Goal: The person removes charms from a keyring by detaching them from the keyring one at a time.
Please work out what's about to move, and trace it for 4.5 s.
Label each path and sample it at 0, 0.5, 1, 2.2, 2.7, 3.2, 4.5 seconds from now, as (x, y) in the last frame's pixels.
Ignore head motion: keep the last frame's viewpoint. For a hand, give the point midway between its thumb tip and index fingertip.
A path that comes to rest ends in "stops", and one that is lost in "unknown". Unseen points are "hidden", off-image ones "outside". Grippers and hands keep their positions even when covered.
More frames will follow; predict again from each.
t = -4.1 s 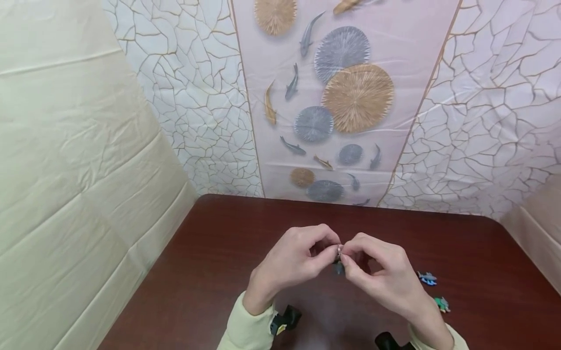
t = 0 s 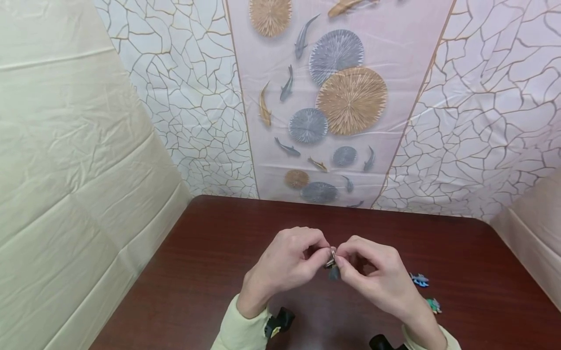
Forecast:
metal keyring with key: (330, 259) (332, 258) (330, 259) (329, 258) (325, 256) (322, 253) (270, 261)
small blue-gray and yellow charm: (334, 272) (333, 272) (331, 272) (330, 273) (332, 270) (342, 273) (400, 291)
left hand: (332, 252) (336, 250) (332, 252) (331, 252) (327, 248) (325, 245) (278, 253)
right hand: (343, 262) (342, 261) (342, 262) (342, 262) (341, 260) (353, 264) (410, 281)

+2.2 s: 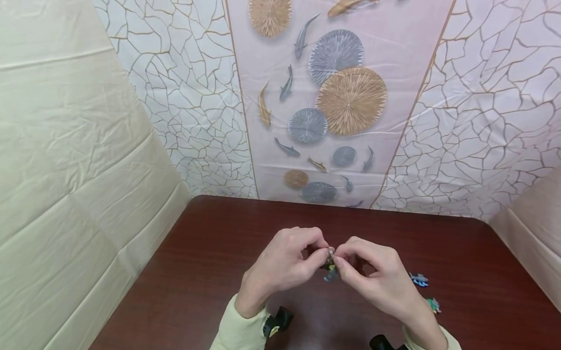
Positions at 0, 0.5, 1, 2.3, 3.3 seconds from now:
metal keyring with key: (329, 259) (325, 256) (322, 253) (270, 262) (238, 268)
small blue-gray and yellow charm: (330, 273) (332, 270) (342, 273) (400, 291) (405, 302)
left hand: (331, 252) (327, 248) (325, 245) (278, 253) (252, 258)
right hand: (342, 262) (342, 260) (353, 264) (410, 281) (412, 290)

